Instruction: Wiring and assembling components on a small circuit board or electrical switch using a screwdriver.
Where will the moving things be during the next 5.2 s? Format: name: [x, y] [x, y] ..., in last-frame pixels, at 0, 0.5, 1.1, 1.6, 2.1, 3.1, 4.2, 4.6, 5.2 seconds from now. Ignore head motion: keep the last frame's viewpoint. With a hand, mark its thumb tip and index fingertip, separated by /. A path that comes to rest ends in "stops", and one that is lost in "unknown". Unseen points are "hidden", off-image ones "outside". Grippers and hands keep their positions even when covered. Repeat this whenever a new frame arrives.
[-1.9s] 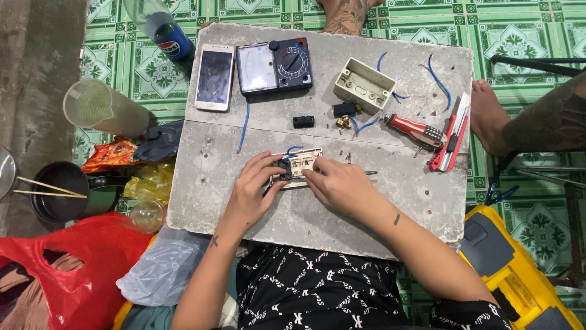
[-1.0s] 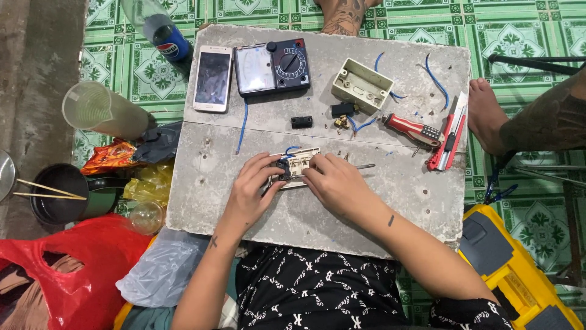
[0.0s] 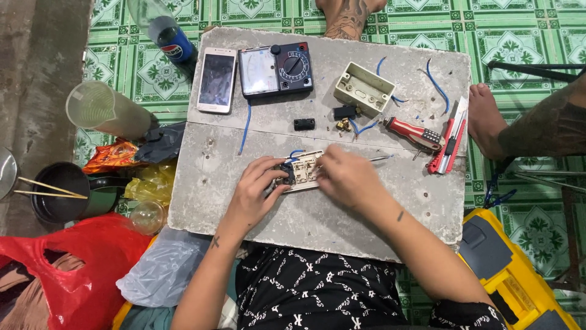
cream plastic socket faceplate: [300, 171] [298, 173] [289, 181] [290, 181] [295, 181] stops
thin metal screwdriver shaft: [353, 163] [356, 154] [319, 174] [319, 174] [322, 171] [330, 163] [332, 172] [331, 173] [332, 167]
short curled blue wire: [295, 154] [295, 155] [292, 165] [294, 165] [296, 160] [285, 155] stops
left hand: [289, 184]/[288, 174] [283, 183]/[285, 167] [276, 179]/[282, 168] [276, 180]/[283, 168] [283, 182]/[287, 167] [288, 188]/[289, 166] [285, 190]/[288, 170] stops
right hand: [320, 177]/[321, 165] [337, 160]/[328, 144] [315, 177]/[306, 167] [313, 181]/[307, 170] [318, 178]/[311, 172] [309, 169]/[308, 165] [312, 175]/[309, 169] [311, 176]/[310, 172] [307, 171]/[309, 168]

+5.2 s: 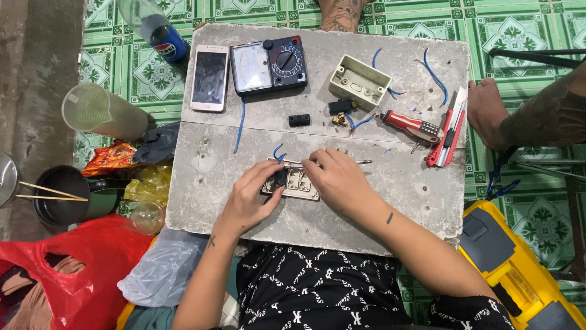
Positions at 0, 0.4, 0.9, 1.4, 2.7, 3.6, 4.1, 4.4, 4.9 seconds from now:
thin metal screwdriver shaft: [330, 162] [330, 168] [331, 167] [333, 164] [369, 156] [332, 174] [334, 166] stops
short curled blue wire: [277, 153] [278, 153] [279, 153] [282, 155] [333, 138] stops
right hand: [304, 166]/[306, 164] [309, 173]/[306, 170] [305, 170]/[305, 170] [307, 169]/[304, 167] [343, 159]/[337, 144] [314, 176]/[304, 163] [317, 169]/[311, 163] [310, 169]/[309, 161] [308, 167]/[309, 163]

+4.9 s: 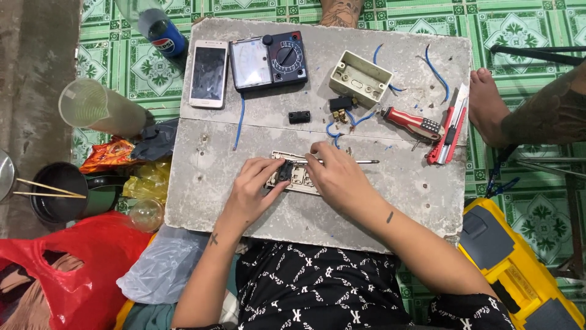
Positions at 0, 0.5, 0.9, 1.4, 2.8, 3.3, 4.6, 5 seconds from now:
cream plastic socket faceplate: [296, 173] [297, 175] [298, 176] [298, 176] [297, 176] [297, 176] [301, 179] [309, 176]
thin metal screwdriver shaft: [336, 161] [339, 166] [339, 165] [339, 164] [339, 168] [339, 168] [348, 155] [346, 174]
black plastic socket module cover: [285, 171] [286, 172] [286, 173] [286, 173] [286, 173] [287, 173] [290, 175] [296, 175]
right hand: [308, 164]/[309, 160] [307, 163]/[311, 161] [308, 167]/[309, 164] [308, 167]/[308, 162] [308, 168]/[308, 165] [308, 168]/[306, 163] [315, 157]/[314, 151] [345, 186]/[321, 178]

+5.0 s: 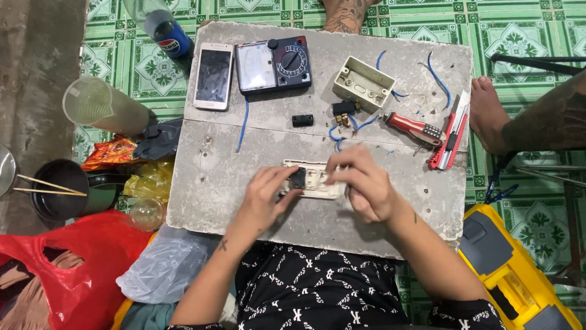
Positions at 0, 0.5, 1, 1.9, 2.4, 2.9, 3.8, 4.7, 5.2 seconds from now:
cream plastic socket faceplate: [310, 180] [321, 178] [321, 178] [323, 181] [323, 180] [324, 180] [323, 181] [324, 182] [321, 188]
thin metal screwdriver shaft: [348, 179] [319, 181] [313, 182] [321, 172] [315, 178] [317, 180] [326, 170] [330, 163] [348, 147]
black plastic socket module cover: [298, 179] [304, 182] [303, 182] [309, 179] [309, 180] [308, 182] [309, 182] [306, 180] [298, 164]
left hand: [298, 188]/[298, 167] [304, 193]/[311, 169] [304, 193]/[311, 169] [306, 191]/[313, 166] [305, 195]/[313, 171] [306, 192]/[314, 169] [307, 191]/[311, 173] [304, 188]/[312, 170] [290, 161]/[307, 158]
right hand: [348, 191]/[324, 182] [322, 183]/[314, 189] [305, 199]/[306, 195] [315, 179]/[323, 176] [320, 183]/[305, 176] [317, 189]/[316, 185] [323, 178]/[312, 170] [330, 169]/[318, 162] [348, 149]/[335, 142]

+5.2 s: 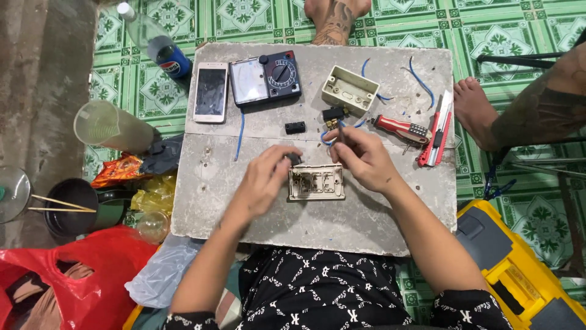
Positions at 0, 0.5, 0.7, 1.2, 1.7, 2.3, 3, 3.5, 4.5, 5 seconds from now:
cream plastic socket faceplate: [316, 182] [317, 179] [319, 178] [318, 177] [315, 176] [328, 181] [320, 179] [327, 183] stops
thin metal screwdriver shaft: [340, 142] [339, 179] [341, 179] [342, 175] [343, 172] [364, 144] stops
black plastic socket module cover: [293, 159] [310, 138] [301, 141] [299, 140] [299, 140] [299, 140] [299, 140] [307, 130] [326, 106] [339, 119]
small brass contact clip: [305, 182] [305, 182] [305, 182] [305, 182] [305, 182] [305, 182] [321, 175] [354, 165] [380, 144] [371, 132]
left hand: [285, 157]/[302, 155] [308, 117]/[299, 147] [307, 134]/[294, 142] [297, 175]/[305, 165] [303, 183]/[304, 167] [306, 178]/[310, 163] [305, 175]/[304, 169] [315, 154]/[317, 148] [335, 115]/[332, 90] [341, 129]/[351, 103]
right hand: [339, 144]/[327, 138] [313, 193]/[316, 184] [314, 190]/[318, 180] [317, 184]/[321, 174] [317, 181]/[327, 171] [348, 143]/[345, 134] [316, 178]/[324, 171] [336, 157]/[339, 153] [352, 134]/[348, 118] [352, 130]/[359, 117]

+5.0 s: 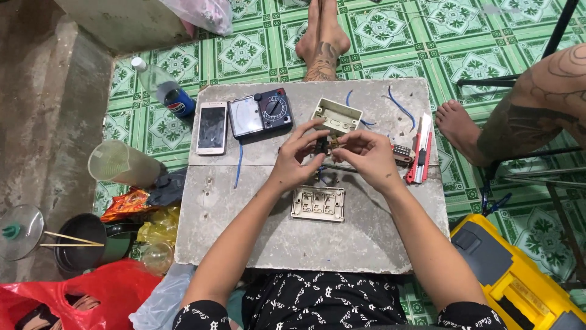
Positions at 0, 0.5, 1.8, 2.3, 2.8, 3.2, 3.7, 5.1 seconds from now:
black plastic socket module cover: [321, 144] [325, 147] [301, 127] [301, 137] [315, 150] [316, 154] [309, 140] [323, 146]
small brass contact clip: [334, 142] [333, 141] hidden [303, 139] [304, 139] [304, 139] [305, 139] hidden
small brass contact clip: hidden hidden [317, 171] [322, 161] [329, 147] [322, 150] [312, 142] hidden
left hand: [325, 152]/[330, 129] [334, 159]/[326, 133] [306, 134]/[298, 113] [288, 132]/[309, 127] [305, 137]/[328, 139] [307, 139]/[330, 142] [297, 134]/[319, 128] [327, 153]/[324, 138]
right hand: [335, 154]/[340, 142] [341, 147]/[340, 139] [321, 181]/[317, 169] [322, 165]/[329, 161] [333, 153]/[333, 146] [328, 154]/[326, 155] [337, 143]/[334, 141] [340, 143]/[339, 139]

